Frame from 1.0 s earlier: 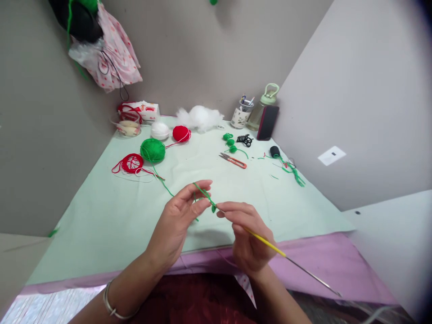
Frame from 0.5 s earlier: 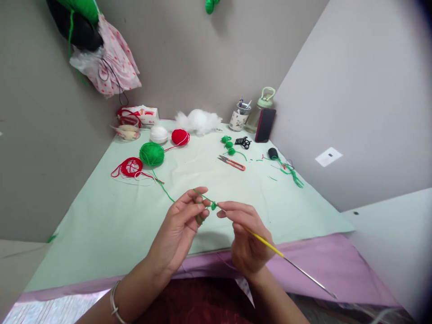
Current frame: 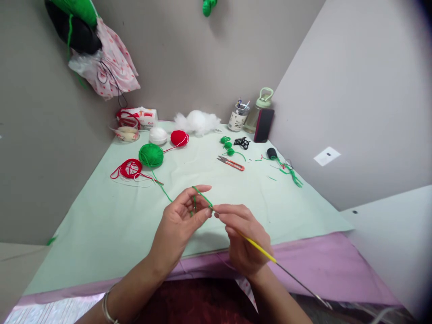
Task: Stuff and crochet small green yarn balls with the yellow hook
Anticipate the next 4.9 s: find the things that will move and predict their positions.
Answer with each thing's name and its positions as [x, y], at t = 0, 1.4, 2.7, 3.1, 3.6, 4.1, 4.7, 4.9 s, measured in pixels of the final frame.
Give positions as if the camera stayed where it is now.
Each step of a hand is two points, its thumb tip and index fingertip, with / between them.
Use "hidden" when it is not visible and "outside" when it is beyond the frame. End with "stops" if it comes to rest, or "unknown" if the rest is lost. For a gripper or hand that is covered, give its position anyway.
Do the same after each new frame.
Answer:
yellow-handled crochet hook: [265, 253] [259, 202] [256, 210] [236, 259] [256, 218] [257, 207] [253, 244] [261, 227]
right hand: [226, 225]/[216, 216] [238, 205]/[224, 205] [231, 204]/[222, 204] [217, 220]/[204, 215] [226, 208]/[215, 206] [233, 204]/[225, 204] [220, 215]/[208, 208] [230, 213]/[218, 207]

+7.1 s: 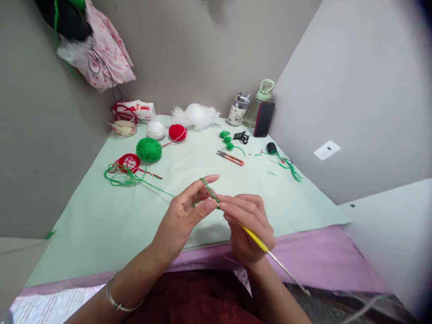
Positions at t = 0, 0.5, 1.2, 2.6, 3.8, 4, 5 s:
yellow-handled crochet hook: [259, 242] [251, 238] [236, 244] [229, 243] [259, 193] [261, 233] [258, 206]
left hand: [215, 195]/[217, 177] [220, 201]/[216, 178] [221, 197]/[221, 183] [219, 199]/[215, 180] [216, 198]/[219, 187] [217, 199]/[216, 181] [220, 196]/[220, 185]
right hand: [229, 210]/[218, 208] [224, 208]/[217, 202] [221, 209]/[214, 203] [220, 213]/[206, 207] [246, 195]/[232, 199] [229, 213]/[218, 205] [235, 199]/[226, 197]

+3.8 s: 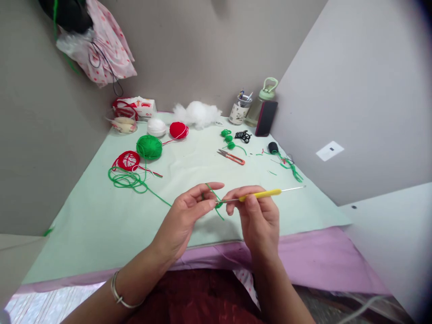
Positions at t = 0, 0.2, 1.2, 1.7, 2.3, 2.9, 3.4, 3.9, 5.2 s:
yellow-handled crochet hook: [263, 193] [266, 234] [262, 207] [262, 194] [272, 223] [269, 217] [263, 197] [264, 221] [265, 200]
right hand: [249, 195]/[235, 199] [232, 213]/[221, 205] [238, 199]/[230, 197] [249, 194]/[237, 197] [239, 209]/[231, 201] [238, 205]/[230, 198] [248, 196]/[233, 199] [234, 208]/[225, 199] [244, 195]/[236, 193]

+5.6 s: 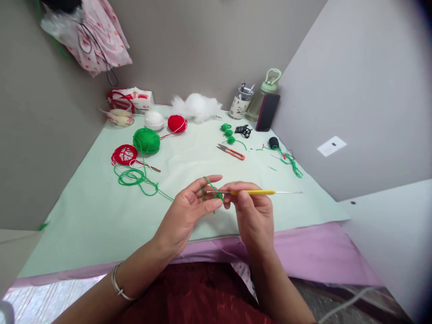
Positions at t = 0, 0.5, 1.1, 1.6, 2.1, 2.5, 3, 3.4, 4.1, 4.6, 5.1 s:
yellow-handled crochet hook: [258, 193] [258, 194] [255, 246] [260, 204] [272, 200] [260, 202] [261, 193] [270, 213] [274, 220] [268, 227] [270, 235]
left hand: [226, 198]/[223, 180] [227, 201]/[223, 180] [222, 196]/[218, 179] [224, 197]/[222, 182] [216, 191]/[218, 183] [222, 195]/[222, 179] [224, 202]/[226, 186] [223, 194]/[221, 183] [220, 192]/[216, 182] [223, 197]/[217, 173] [225, 198]/[220, 178]
right hand: [239, 190]/[231, 190] [238, 193]/[227, 192] [226, 210]/[217, 203] [236, 195]/[226, 194] [248, 194]/[239, 192] [234, 197]/[226, 194] [250, 190]/[240, 193] [244, 203]/[234, 199] [247, 207]/[237, 200] [241, 208]/[232, 201] [233, 213]/[224, 204]

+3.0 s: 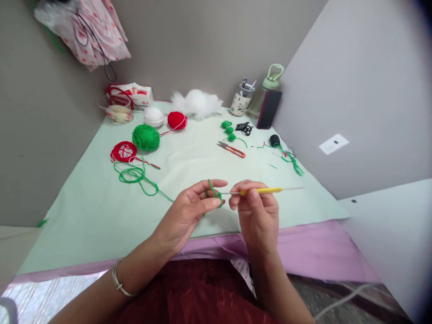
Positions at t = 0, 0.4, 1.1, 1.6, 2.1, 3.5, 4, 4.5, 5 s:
yellow-handled crochet hook: [262, 191] [271, 210] [275, 218] [269, 224] [270, 233] [264, 200] [264, 198] [274, 204] [277, 218]
left hand: [224, 199]/[226, 184] [223, 192]/[221, 180] [220, 189]/[216, 179] [223, 194]/[217, 171] [225, 195]/[220, 175] [226, 195]/[225, 186] [222, 195]/[220, 179] [220, 192]/[219, 176] [218, 193]/[215, 178]
right hand: [250, 188]/[240, 190] [244, 200]/[234, 197] [247, 205]/[237, 197] [241, 206]/[232, 199] [233, 210]/[224, 201] [244, 194]/[235, 194] [243, 191]/[235, 188] [251, 199]/[241, 195] [247, 205]/[234, 200]

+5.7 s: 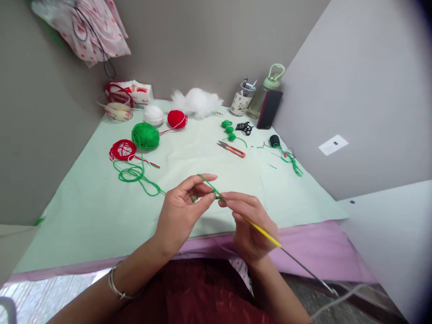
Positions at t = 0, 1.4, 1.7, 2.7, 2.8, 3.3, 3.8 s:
yellow-handled crochet hook: [269, 238] [259, 223] [257, 211] [270, 209] [270, 210] [259, 205] [251, 201]
left hand: [218, 193]/[215, 179] [214, 191]/[211, 176] [217, 191]/[214, 174] [214, 201]/[215, 173] [212, 201]/[214, 173] [221, 202]/[225, 181] [225, 203]/[220, 177]
right hand: [232, 211]/[225, 204] [228, 202]/[218, 198] [230, 198]/[221, 195] [242, 201]/[235, 199] [244, 202]/[236, 200] [235, 198]/[229, 196] [225, 199]/[225, 195]

